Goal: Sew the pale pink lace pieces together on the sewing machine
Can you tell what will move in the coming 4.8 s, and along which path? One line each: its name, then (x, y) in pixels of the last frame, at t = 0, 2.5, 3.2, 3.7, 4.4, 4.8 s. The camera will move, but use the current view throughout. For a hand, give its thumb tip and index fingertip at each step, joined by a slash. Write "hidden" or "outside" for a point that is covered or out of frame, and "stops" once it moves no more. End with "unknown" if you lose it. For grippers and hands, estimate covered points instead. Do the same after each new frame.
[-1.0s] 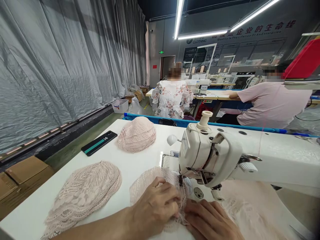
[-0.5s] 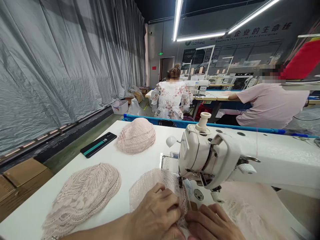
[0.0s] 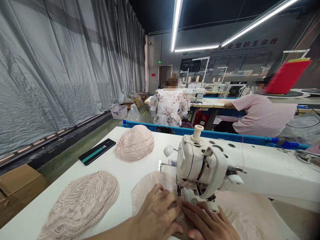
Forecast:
pale pink lace and mesh piece: (162, 190) outside (168, 234) (176, 222) (177, 205) (178, 208)
left hand: (186, 227)/(181, 210) (169, 226)/(163, 237) (170, 205)/(173, 201) (177, 214)/(174, 208) (185, 239)/(181, 229) (176, 215)/(176, 221)
right hand: (186, 226)/(183, 204) (187, 232)/(184, 233) unknown

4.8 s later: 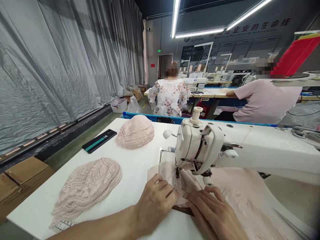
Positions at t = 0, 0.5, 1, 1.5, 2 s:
left hand: (175, 192)/(176, 198) (174, 190)/(174, 196) (176, 193)/(173, 197) (175, 202)/(176, 207) (181, 204)/(179, 209)
right hand: (194, 202)/(187, 203) (198, 200)/(186, 196) (191, 197)/(185, 198) (190, 205)/(185, 204) (197, 212)/(188, 219)

